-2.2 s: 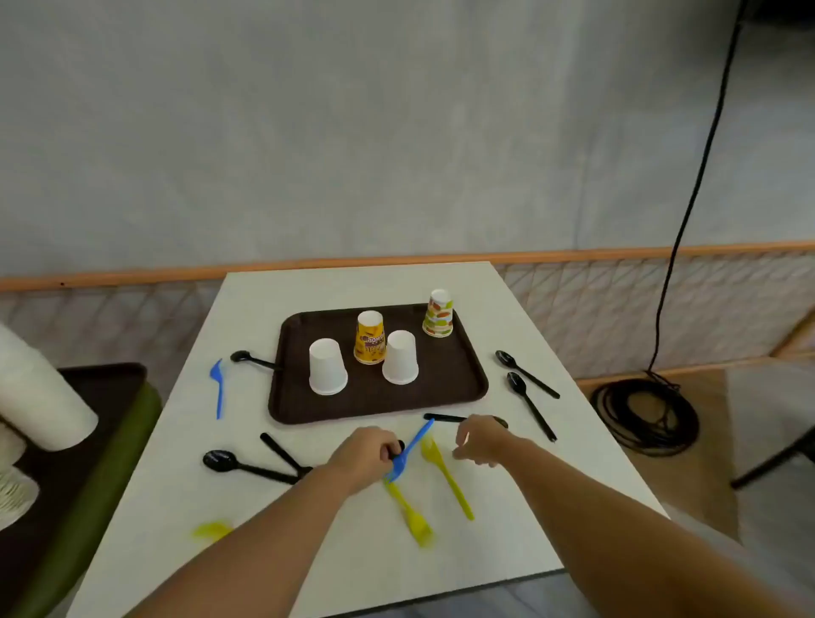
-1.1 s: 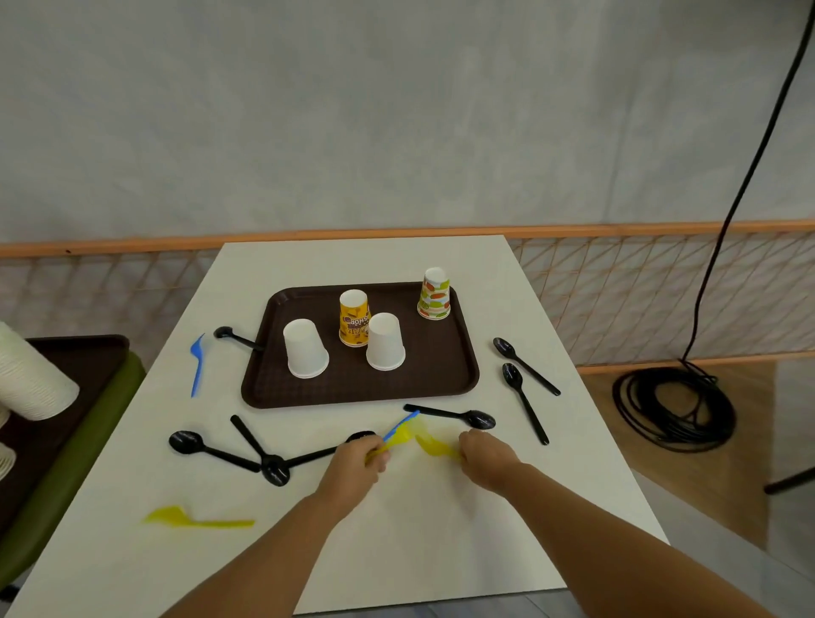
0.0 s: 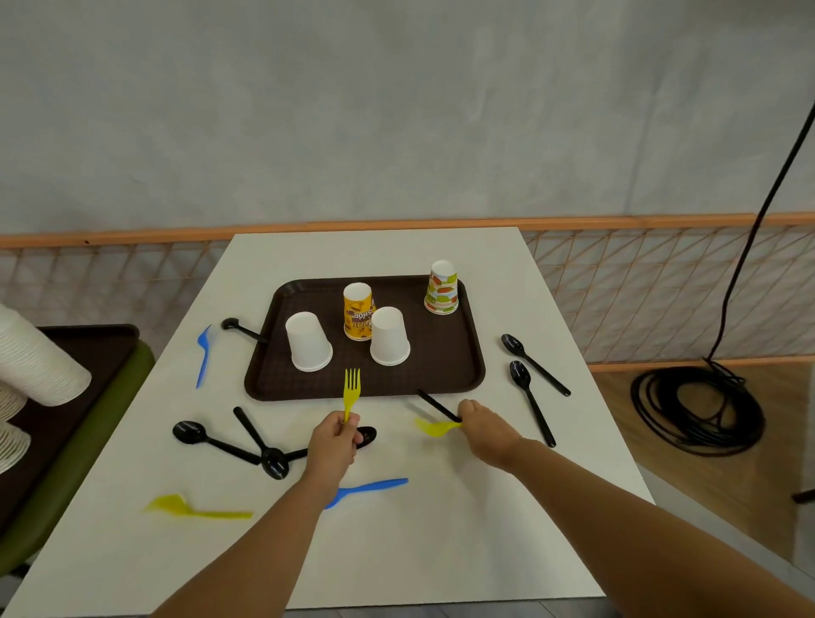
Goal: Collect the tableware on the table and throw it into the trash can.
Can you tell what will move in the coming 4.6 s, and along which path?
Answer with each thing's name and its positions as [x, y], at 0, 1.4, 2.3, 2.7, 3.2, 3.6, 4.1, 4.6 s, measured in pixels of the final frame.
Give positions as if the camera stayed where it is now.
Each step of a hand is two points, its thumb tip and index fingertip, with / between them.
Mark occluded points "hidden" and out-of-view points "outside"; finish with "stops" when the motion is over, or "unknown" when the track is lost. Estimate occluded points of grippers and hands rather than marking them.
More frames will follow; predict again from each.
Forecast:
yellow plastic fork: [349, 399] [334, 477] [437, 416] [468, 388] [473, 378] [467, 376] [475, 402] [587, 504]
yellow plastic fork: [444, 427] [344, 492] [448, 454] [471, 437] [474, 425] [463, 425] [471, 450] [566, 535]
blue plastic fork: [364, 488] hidden [451, 405] [489, 373] [498, 363] [496, 363] [498, 388] [626, 514]
black plastic spoon: [444, 410] [377, 494] [449, 441] [465, 424] [467, 418] [460, 416] [470, 435] [569, 517]
black plastic spoon: [531, 400] [531, 400] [531, 400] [522, 393] [532, 358] [532, 365] [549, 402] [646, 514]
black plastic spoon: [535, 363] [535, 363] [535, 363] [535, 363] [535, 363] [530, 362] [548, 398] [657, 512]
left hand: [353, 415]/[360, 427] [366, 464]/[371, 488] [453, 410]/[454, 417] [477, 387]/[481, 395] [485, 388]/[486, 390] [479, 387]/[481, 387] [487, 409]/[488, 412] [588, 510]/[600, 510]
right hand: [478, 424]/[463, 427] [354, 504]/[355, 516] [546, 424]/[543, 429] [544, 411]/[542, 405] [556, 375]/[545, 367] [555, 381]/[550, 368] [562, 428]/[558, 423] [652, 539]/[635, 534]

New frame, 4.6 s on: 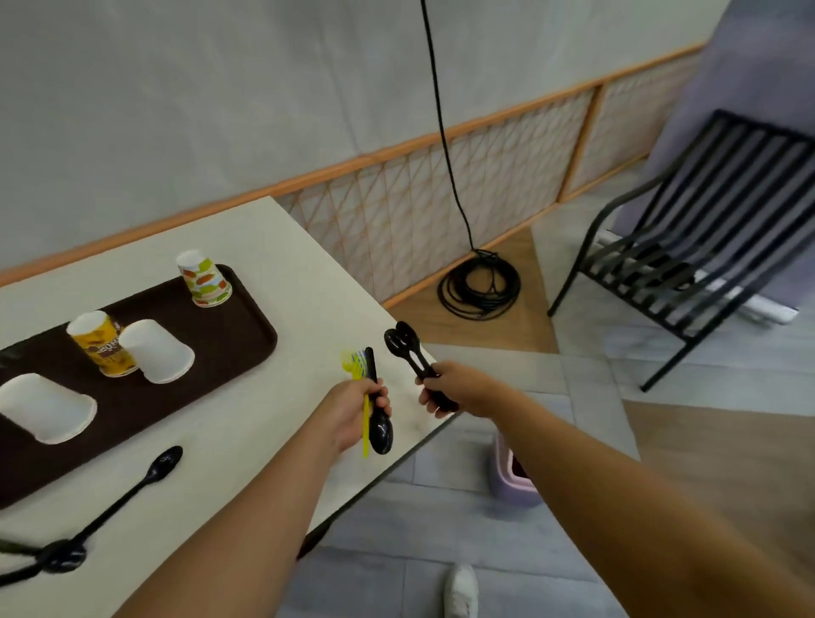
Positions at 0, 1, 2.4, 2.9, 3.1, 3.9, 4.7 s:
yellow plastic fork: [362, 385] [566, 446] hidden hidden hidden hidden hidden
yellow plastic fork: [365, 418] [568, 476] hidden hidden hidden hidden hidden
blue plastic fork: [382, 388] [575, 442] hidden hidden hidden hidden hidden
black plastic spoon: [377, 405] [578, 478] hidden hidden hidden hidden hidden
black plastic spoon: [416, 368] [618, 476] hidden hidden hidden hidden hidden
black plastic spoon: [424, 363] [625, 473] hidden hidden hidden hidden hidden
left hand: [379, 390]/[383, 385] [579, 464]/[589, 463] [535, 446]/[534, 451] [537, 416]/[546, 414] [545, 384]/[554, 386] [376, 377]/[383, 383] [49, 554]/[60, 553]
right hand: [426, 383]/[417, 387] [625, 490]/[623, 490] [576, 455]/[568, 458] [582, 425]/[580, 431] [581, 401]/[573, 407] [426, 380]/[426, 386] [183, 463]/[195, 462]

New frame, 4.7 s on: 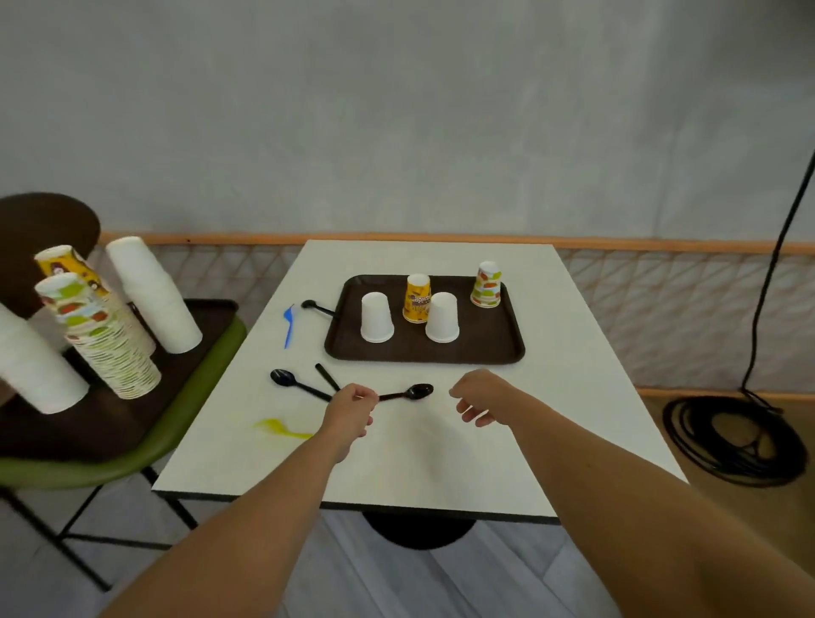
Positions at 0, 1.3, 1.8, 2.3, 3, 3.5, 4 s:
yellow plastic fork: [287, 431] [309, 427] [301, 379] [293, 389] [267, 389] [276, 388] [268, 367]
black plastic spoon: [302, 385] [302, 385] [302, 385] [292, 391] [270, 381] [274, 377] [270, 366]
black plastic spoon: [331, 380] [331, 380] [331, 380] [331, 380] [326, 378] [302, 374] [277, 374]
black plastic spoon: [399, 395] [396, 402] [388, 380] [354, 376] [334, 380] [317, 378] [294, 378]
left hand: [372, 394]/[375, 397] [300, 419]/[302, 420] [299, 383]/[305, 374] [290, 389]/[288, 384] [273, 377]/[276, 380] [289, 343]/[295, 377] [277, 350]/[287, 361]
right hand: [453, 393]/[455, 398] [400, 395]/[392, 390] [395, 384]/[392, 380] [357, 381]/[356, 379] [336, 384]/[343, 381] [289, 368]/[295, 379] [269, 365]/[278, 376]

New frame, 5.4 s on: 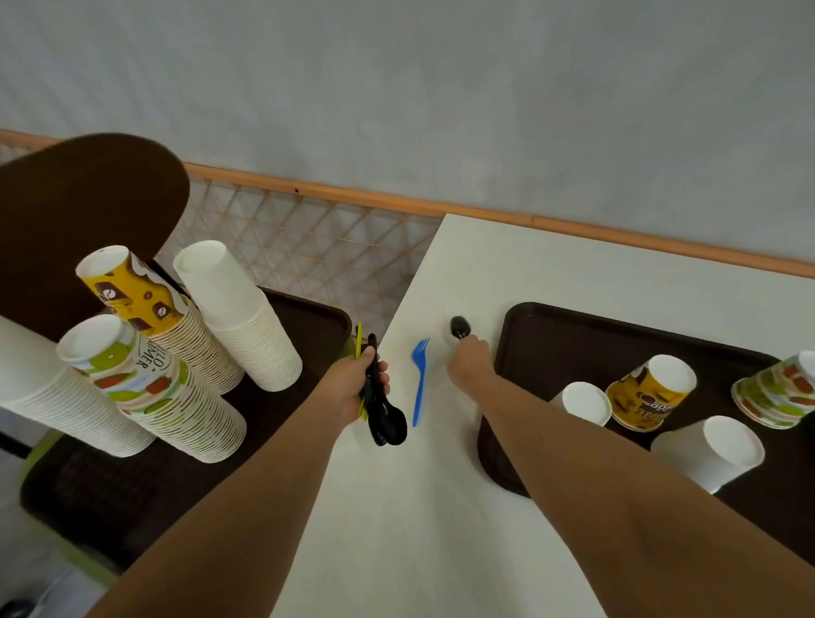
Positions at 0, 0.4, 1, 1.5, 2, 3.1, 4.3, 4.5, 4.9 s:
yellow plastic fork: [359, 363] [348, 368] [357, 383] [478, 445] outside hidden outside outside hidden
black plastic spoon: [374, 392] [364, 397] [365, 420] [480, 502] outside hidden outside outside hidden
black plastic spoon: [383, 400] [373, 404] [375, 430] [492, 518] outside hidden outside outside hidden
black plastic spoon: [383, 404] [373, 408] [377, 433] [492, 519] outside hidden outside outside hidden
black plastic spoon: [465, 339] [432, 369] [446, 404] [575, 519] outside hidden outside outside hidden
blue plastic fork: [420, 380] [422, 380] [431, 403] [560, 509] outside hidden outside outside hidden
left hand: [373, 350]/[384, 361] [362, 353]/[375, 366] [372, 371]/[379, 388] [499, 436]/[505, 463] outside unknown
right hand: [464, 357]/[468, 341] [422, 383]/[433, 375] [438, 422]/[434, 414] [553, 523]/[550, 535] outside unknown

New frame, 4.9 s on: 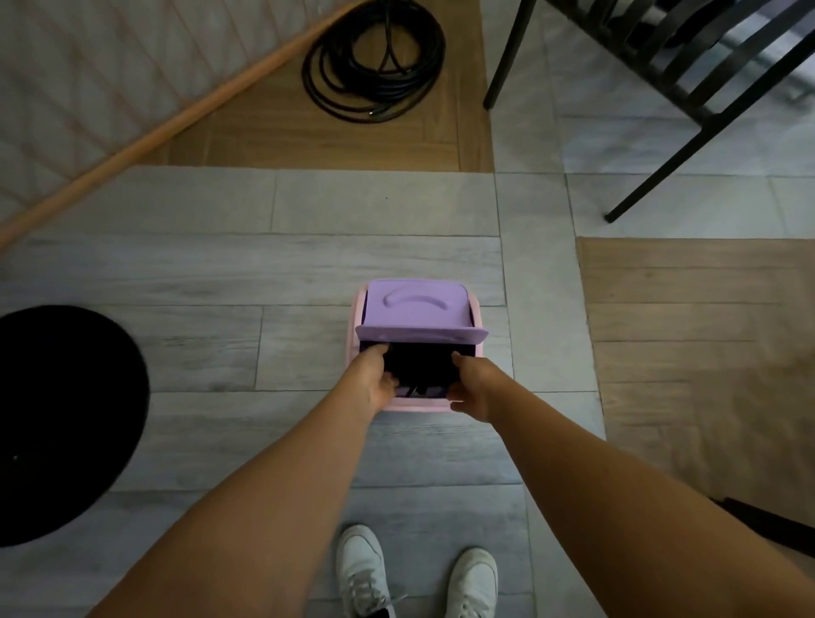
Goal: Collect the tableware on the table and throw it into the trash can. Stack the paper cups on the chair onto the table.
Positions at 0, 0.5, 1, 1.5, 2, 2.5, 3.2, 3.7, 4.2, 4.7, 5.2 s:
left hand: [393, 348]/[398, 347] [378, 350]/[393, 348] [285, 260]/[301, 242] unknown
right hand: [454, 358]/[442, 368] [449, 371]/[443, 382] [422, 305]/[427, 322] unknown

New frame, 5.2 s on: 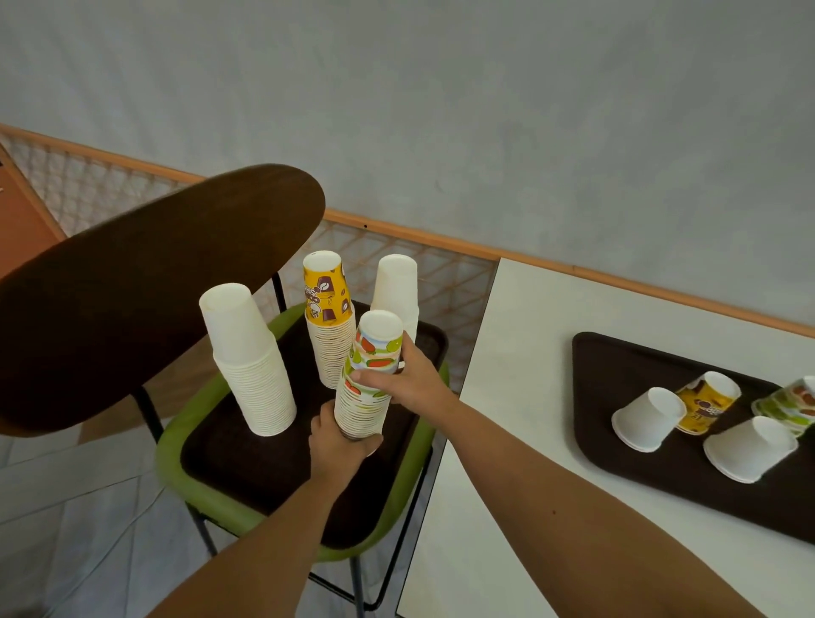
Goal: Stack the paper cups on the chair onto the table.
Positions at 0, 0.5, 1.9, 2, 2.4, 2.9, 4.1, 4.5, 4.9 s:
stack of green and orange patterned paper cups: [368, 376] [437, 360] [554, 306] [555, 301] [564, 294] stops
stack of white paper cups: [395, 301] [395, 301] [395, 301] [395, 301] [395, 301] [395, 301] [400, 317] [413, 310] [468, 290]
left hand: [384, 442]/[337, 403] [453, 433]/[405, 390] [550, 361]/[523, 336] [549, 355]/[521, 330] [550, 353]/[516, 322] [527, 335]/[511, 321] [417, 377]/[374, 354] [423, 367]/[382, 344] [476, 353]/[434, 325]
right hand: [352, 373]/[371, 333] [420, 351]/[439, 317] [551, 297]/[565, 276] [551, 293]/[566, 273] [548, 286]/[568, 267] [558, 242]/[581, 220] [391, 282]/[402, 250] [409, 285]/[428, 248] [464, 260]/[482, 228]

